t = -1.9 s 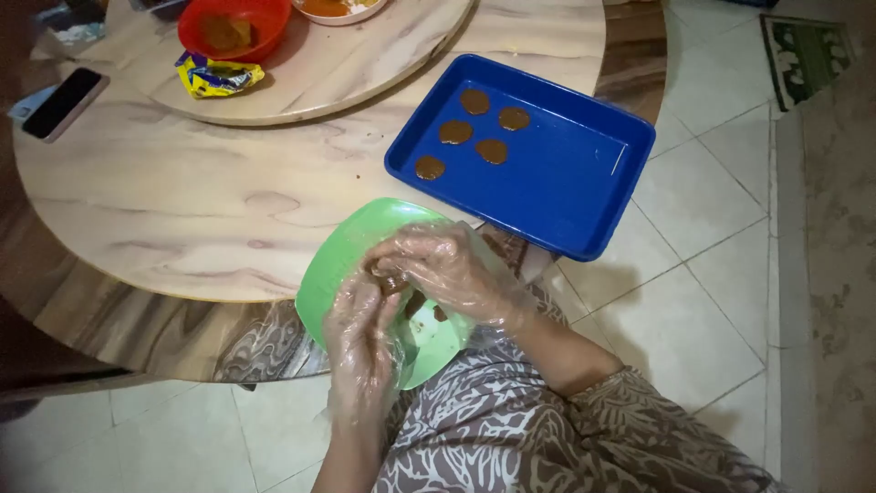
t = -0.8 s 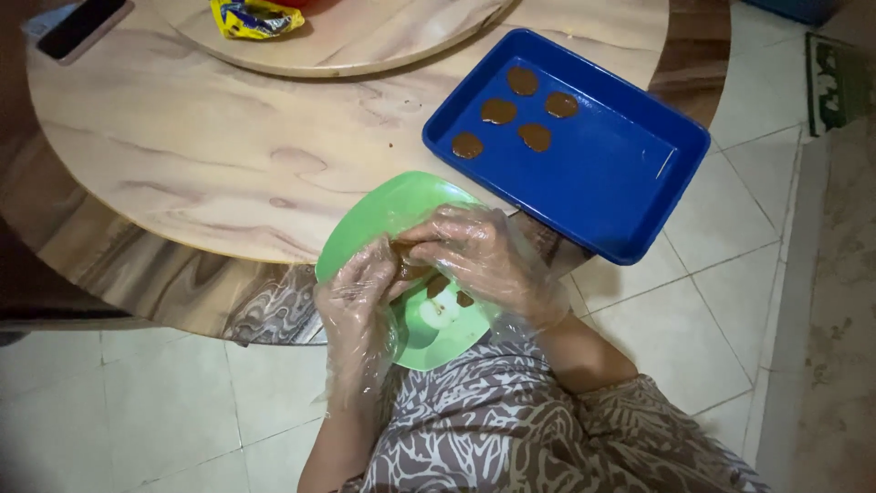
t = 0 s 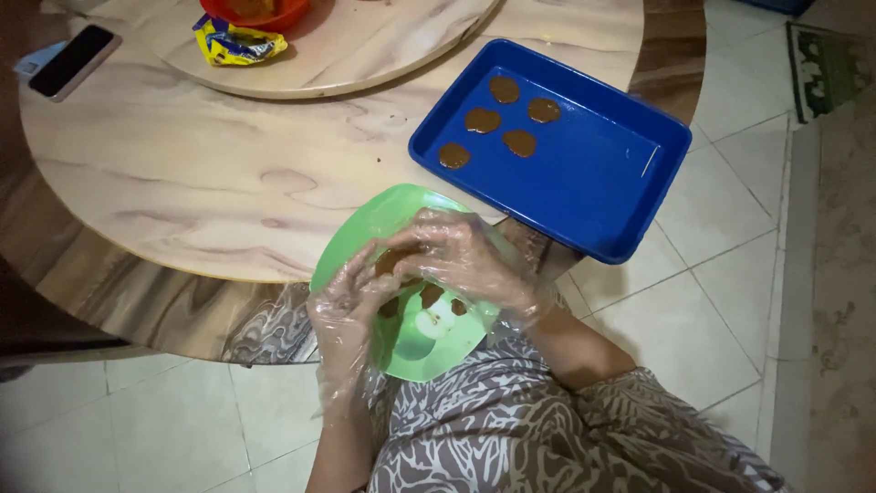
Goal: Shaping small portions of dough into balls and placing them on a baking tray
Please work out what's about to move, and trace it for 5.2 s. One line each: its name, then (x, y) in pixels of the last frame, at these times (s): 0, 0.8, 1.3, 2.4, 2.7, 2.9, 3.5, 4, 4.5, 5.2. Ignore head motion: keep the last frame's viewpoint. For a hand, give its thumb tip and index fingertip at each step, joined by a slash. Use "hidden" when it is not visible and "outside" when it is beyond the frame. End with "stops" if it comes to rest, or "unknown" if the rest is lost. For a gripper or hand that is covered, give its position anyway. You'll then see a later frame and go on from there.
brown dough portion: (393, 260) (410, 269) hidden (369, 300) (376, 299) (384, 300) (372, 303) (386, 293) (404, 220) (389, 218)
left hand: (399, 277)/(374, 242) (405, 265)/(372, 232) (300, 256)/(358, 214) (298, 263)/(359, 209) (295, 260)/(365, 216) (304, 259)/(367, 224) (326, 253)/(365, 247) (320, 257)/(371, 251) (303, 201)/(362, 181) (390, 214)/(401, 177)
right hand: (396, 268)/(382, 248) (406, 259)/(396, 245) (370, 331)/(345, 294) (369, 326)/(350, 279) (374, 327)/(358, 280) (377, 325)/(353, 288) (380, 294)/(350, 283) (372, 294)/(354, 279) (403, 217)/(398, 184) (378, 184)/(366, 179)

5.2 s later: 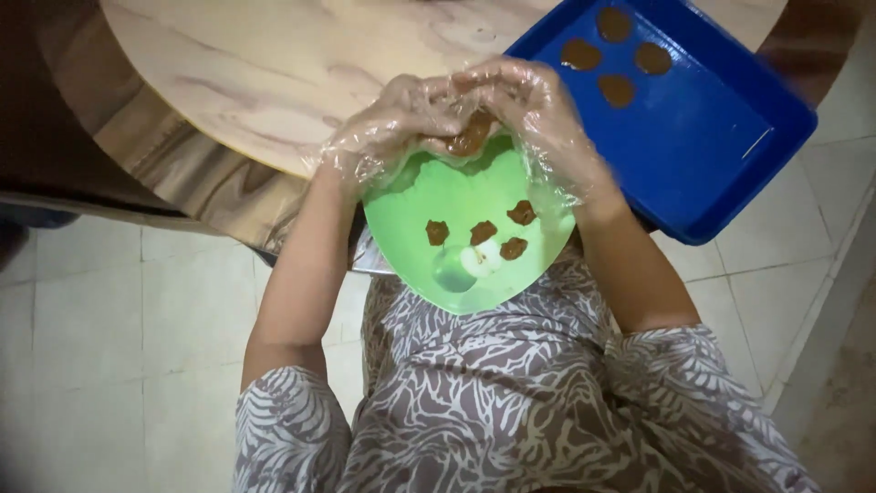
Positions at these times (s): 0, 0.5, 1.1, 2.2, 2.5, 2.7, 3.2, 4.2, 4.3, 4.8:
brown dough portion: (469, 134) (463, 140) (458, 127) (460, 130) (460, 130) (459, 130) hidden hidden hidden (455, 88)
left hand: (472, 129)/(491, 91) (476, 133)/(482, 93) (476, 112)/(481, 86) (467, 119)/(479, 65) (469, 121)/(479, 62) (470, 122)/(482, 59) (473, 127)/(485, 58) (463, 116)/(476, 56) (465, 120)/(471, 68) (430, 81)/(452, 55)
right hand: (472, 89)/(457, 83) (470, 116)/(467, 99) (463, 141)/(454, 80) (454, 158)/(454, 96) (448, 150)/(454, 102) (451, 151)/(453, 105) (455, 152)/(457, 109) (455, 131)/(453, 91) (453, 126)/(451, 93) (454, 106)/(470, 61)

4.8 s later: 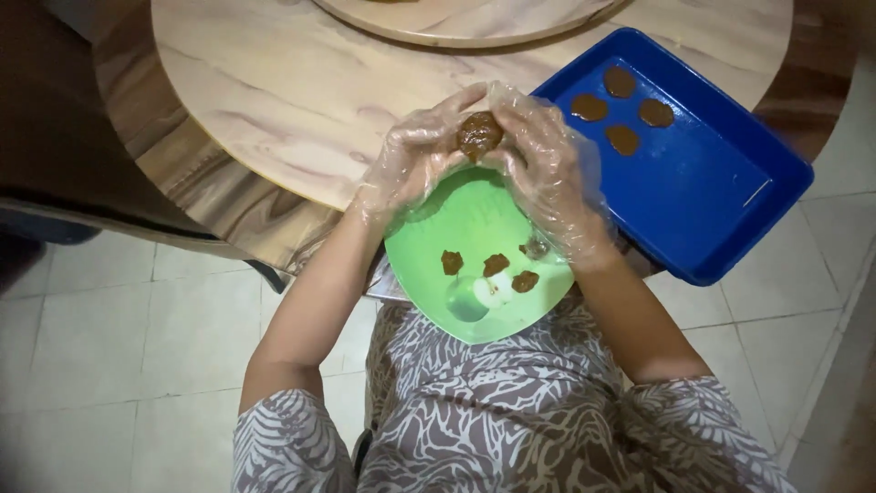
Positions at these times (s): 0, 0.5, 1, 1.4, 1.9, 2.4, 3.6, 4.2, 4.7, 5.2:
brown dough portion: (479, 134) hidden hidden hidden hidden hidden (485, 135) (490, 133) (494, 135) (500, 139)
left hand: (457, 127)/(478, 106) (470, 149)/(487, 98) (467, 152)/(486, 100) (471, 160)/(494, 107) (468, 164)/(489, 114) (474, 151)/(491, 95) (431, 99)/(494, 93) (438, 96)/(500, 92) (444, 105)/(504, 96) (485, 167)/(494, 114)
right hand: (478, 149)/(495, 112) (473, 159)/(469, 141) (478, 158)/(475, 134) (475, 173)/(471, 152) (481, 170)/(481, 156) (482, 165)/(479, 157) (518, 117)/(522, 86) (472, 157)/(491, 104) (479, 167)/(497, 103) (494, 149)/(506, 109)

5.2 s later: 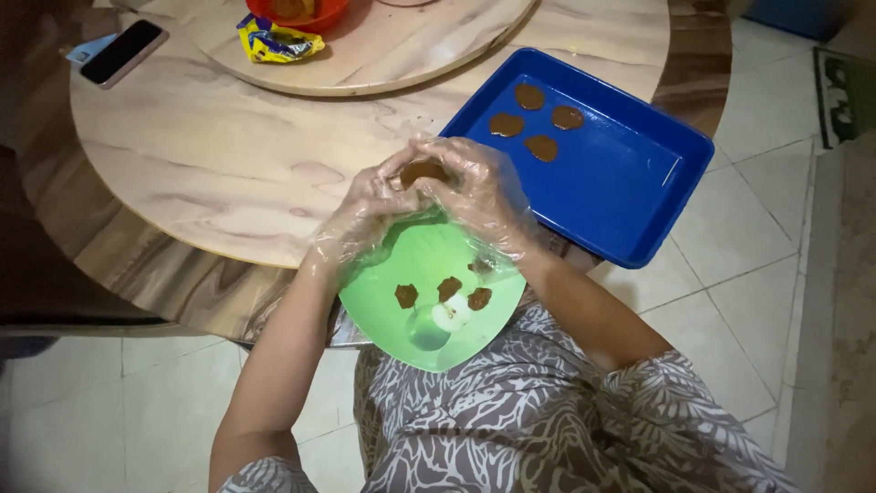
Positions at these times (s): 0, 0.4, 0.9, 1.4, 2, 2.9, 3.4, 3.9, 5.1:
brown dough portion: (423, 174) (427, 167) (424, 168) (427, 168) (418, 165) (550, 101) (405, 164) (403, 168) (408, 176)
left hand: (417, 202)/(417, 151) (422, 196)/(412, 143) (449, 201)/(435, 148) (428, 181)/(420, 145) (432, 193)/(419, 145) (404, 169)/(414, 140) (350, 136)/(420, 145) stops
right hand: (415, 187)/(416, 148) (416, 177)/(414, 141) (420, 180)/(419, 150) (426, 169)/(427, 138) (426, 178)/(425, 147) (534, 125)/(546, 78) (385, 188)/(380, 150) (373, 186)/(377, 168) (388, 180)/(382, 165)

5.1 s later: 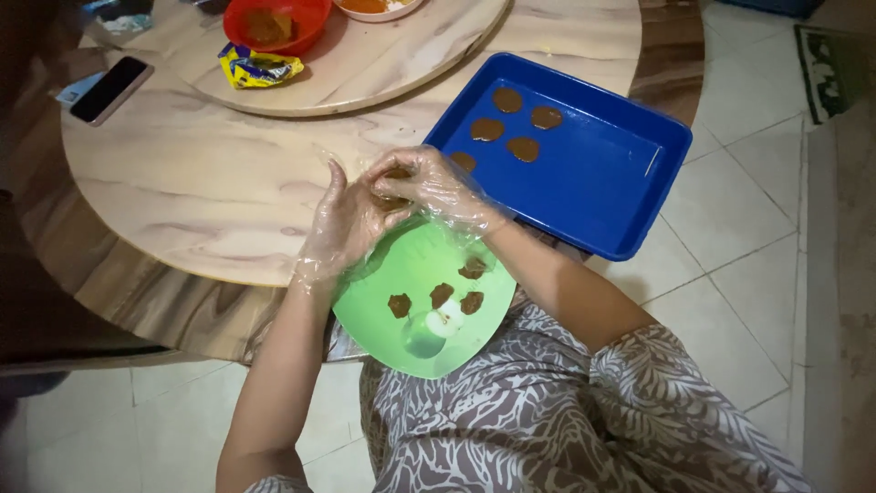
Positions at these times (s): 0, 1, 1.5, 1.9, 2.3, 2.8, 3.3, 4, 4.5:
brown dough portion: (390, 188) (389, 157) (380, 172) (382, 183) (377, 200) (372, 193) (367, 186) (384, 181) (380, 180)
left hand: (328, 154)/(401, 151) (293, 162)/(364, 131) (323, 152)/(391, 150) (322, 152)/(390, 151) (318, 158)/(390, 156) (299, 153)/(385, 146) (288, 152)/(364, 135) (303, 157)/(377, 142) (311, 155)/(377, 144)
right hand: (370, 193)/(363, 179) (393, 134)/(384, 125) (366, 200)/(354, 167) (370, 205)/(354, 168) (359, 205)/(349, 183) (349, 212)/(324, 195) (360, 201)/(346, 158) (366, 188)/(356, 163) (371, 195)/(361, 155)

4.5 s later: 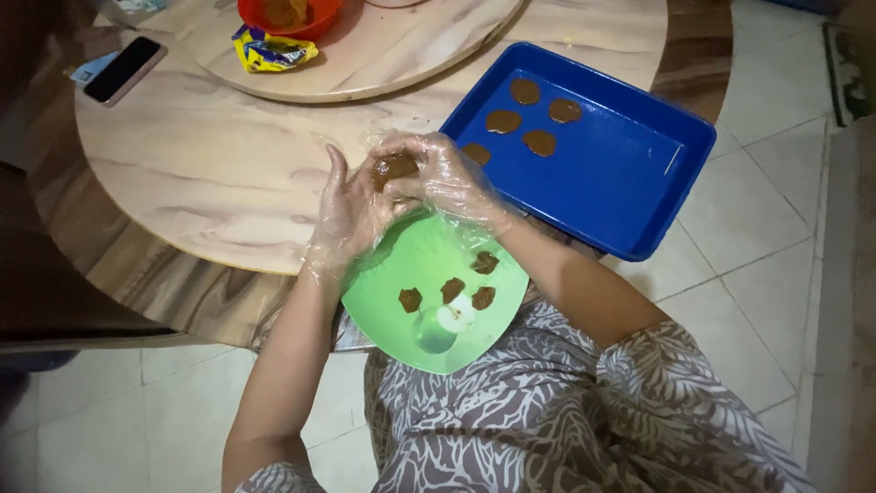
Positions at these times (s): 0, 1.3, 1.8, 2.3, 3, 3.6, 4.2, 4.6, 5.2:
brown dough portion: (394, 173) (399, 192) (386, 192) (383, 192) (388, 194) (372, 188) (393, 192) (393, 174) (381, 189)
left hand: (325, 145)/(392, 136) (331, 147)/(400, 138) (320, 156)/(395, 157) (319, 151)/(404, 154) (318, 151)/(387, 140) (313, 147)/(392, 143) (319, 149)/(385, 139) (328, 146)/(402, 143) (321, 149)/(391, 136)
right hand: (384, 188)/(376, 146) (372, 170)/(371, 167) (371, 183)/(360, 172) (368, 200)/(355, 180) (374, 194)/(374, 185) (366, 197)/(357, 182) (380, 201)/(373, 180) (381, 174)/(377, 163) (374, 201)/(365, 170)

